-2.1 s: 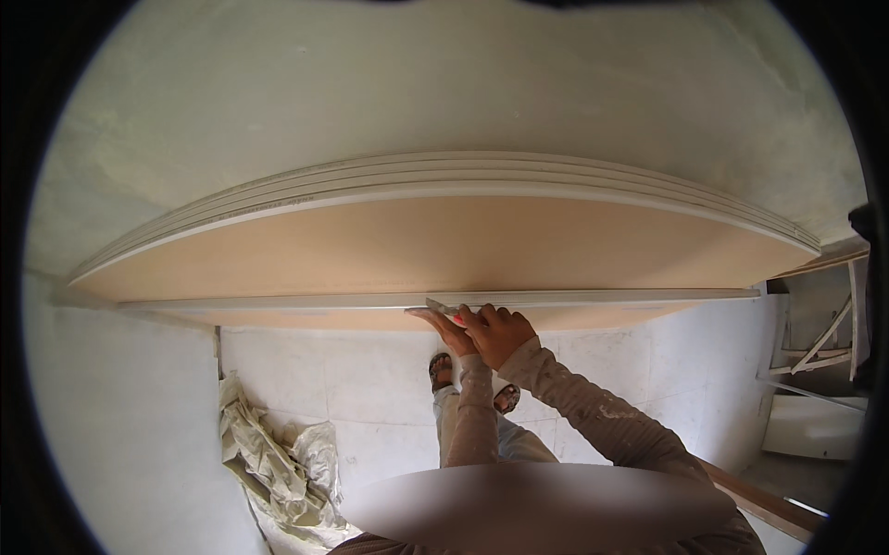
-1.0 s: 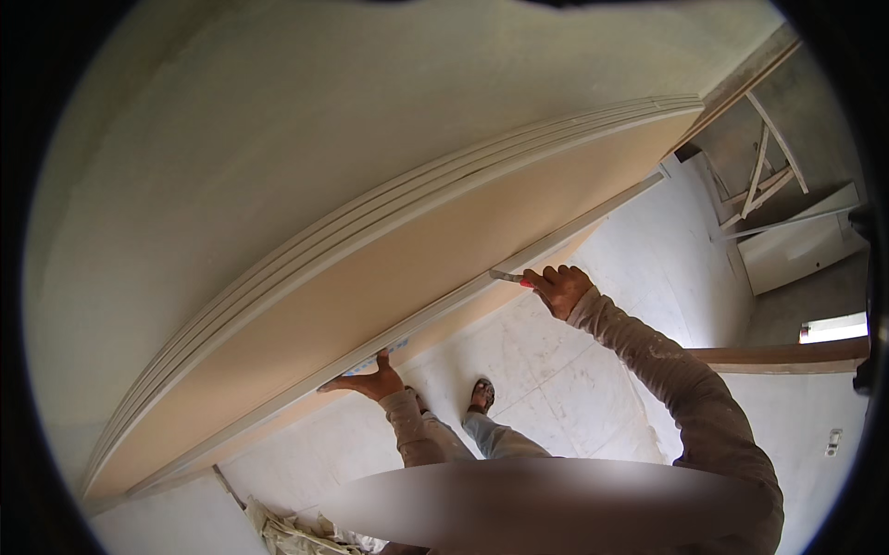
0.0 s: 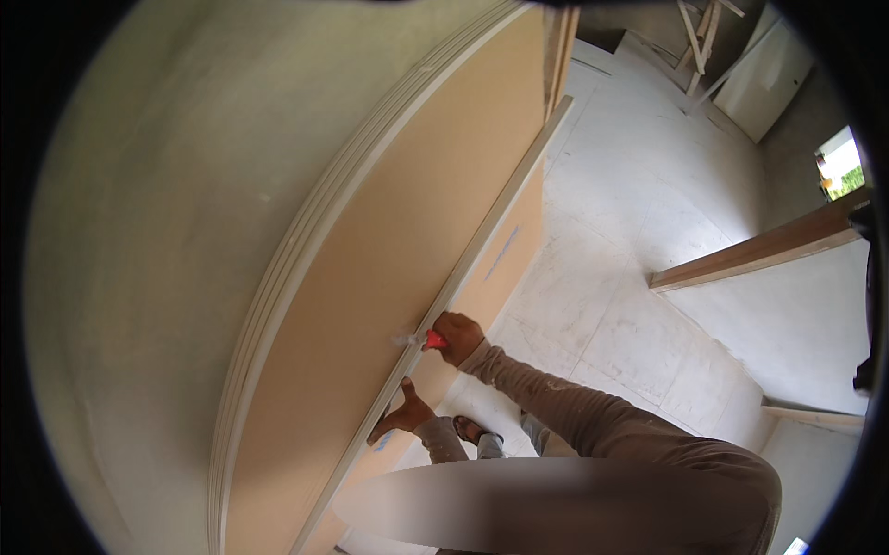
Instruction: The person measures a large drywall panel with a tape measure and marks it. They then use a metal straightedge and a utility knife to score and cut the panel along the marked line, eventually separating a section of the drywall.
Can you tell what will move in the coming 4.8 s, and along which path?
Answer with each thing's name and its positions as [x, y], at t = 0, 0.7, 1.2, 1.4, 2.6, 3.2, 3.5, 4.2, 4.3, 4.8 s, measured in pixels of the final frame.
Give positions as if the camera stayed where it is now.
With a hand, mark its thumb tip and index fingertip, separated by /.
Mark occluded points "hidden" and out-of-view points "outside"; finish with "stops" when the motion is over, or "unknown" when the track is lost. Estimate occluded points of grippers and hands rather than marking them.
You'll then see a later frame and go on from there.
red utility knife: [429, 340] [561, 157] [556, 153] [549, 170] [448, 362] [429, 397] [532, 389] [635, 359] [644, 353] [651, 309]
long metal straightedge: [408, 361] [429, 336] [434, 336] [434, 336] [426, 359] [412, 369] [424, 355] [465, 412] [493, 426] [538, 477]
left hand: [396, 380]/[365, 440] [395, 392]/[368, 390] [409, 381]/[373, 390] [404, 393]/[373, 387] [432, 366]/[397, 379] [427, 374]/[400, 387] [417, 368]/[379, 389] [445, 436]/[446, 430] [473, 446]/[469, 441] [544, 471]/[533, 467]
right hand: [427, 343]/[436, 333] [556, 155]/[562, 150] [550, 149]/[552, 148] [542, 167]/[545, 166] [443, 374]/[450, 354] [428, 413]/[431, 394] [530, 408]/[534, 384] [629, 367]/[642, 332] [637, 364]/[651, 319] [643, 324]/[644, 291]

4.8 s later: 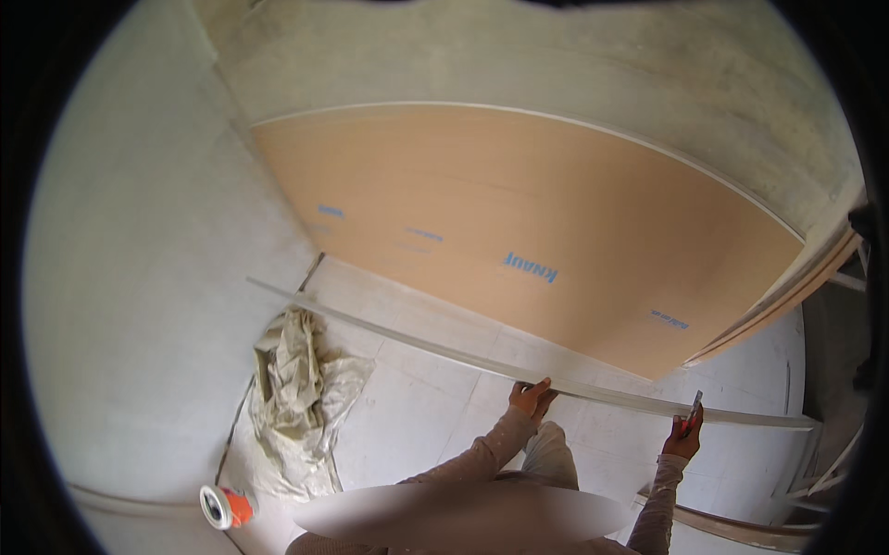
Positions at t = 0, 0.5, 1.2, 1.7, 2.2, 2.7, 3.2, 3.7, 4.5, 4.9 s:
red utility knife: [690, 418] [636, 433] [482, 510] hidden hidden hidden hidden outside outside [426, 551]
long metal straightedge: [535, 382] [467, 444] outside outside hidden hidden hidden hidden outside hidden
left hand: [544, 384]/[538, 378] [499, 465]/[485, 456] outside outside unknown
right hand: [677, 419]/[702, 404] [620, 446]/[637, 429] [480, 524]/[491, 514] [414, 537]/[417, 532] outside outside outside outside outside outside/[427, 553]

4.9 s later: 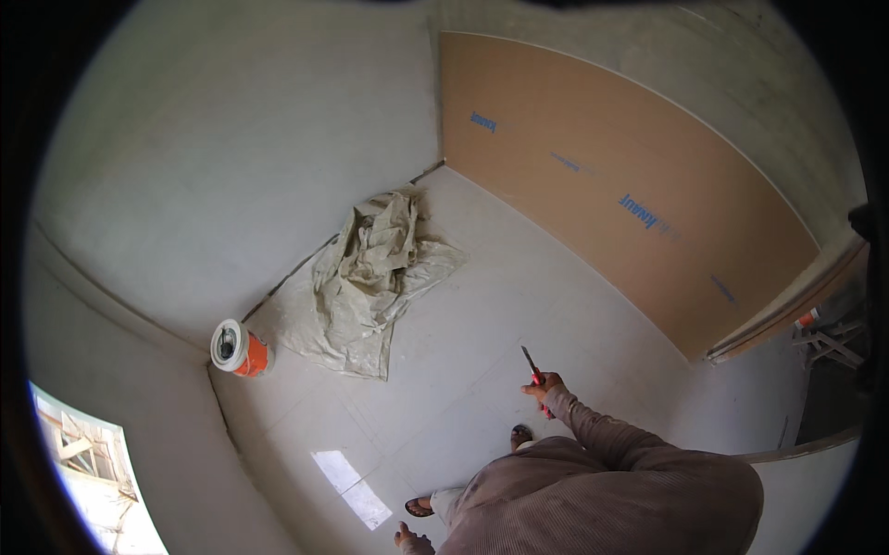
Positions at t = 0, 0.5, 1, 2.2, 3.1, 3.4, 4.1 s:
red utility knife: [536, 377] [615, 314] [632, 215] [665, 109] [662, 97] [598, 135] [571, 140]
large tan drywall panel: [639, 160] [639, 160] [639, 160] [622, 139] [590, 136] [569, 134] [537, 117]
left hand: [405, 510]/[399, 522] [411, 406]/[401, 405] [523, 173]/[518, 165] [608, 82]/[613, 70] [595, 80]/[585, 73] [580, 78]/[580, 76] [581, 78]/[579, 74]
right hand: [521, 387]/[531, 385] [603, 318]/[609, 324] [632, 219]/[635, 213] [668, 110]/[673, 102] [654, 99]/[658, 103] [596, 133]/[599, 138] [570, 139]/[572, 141]

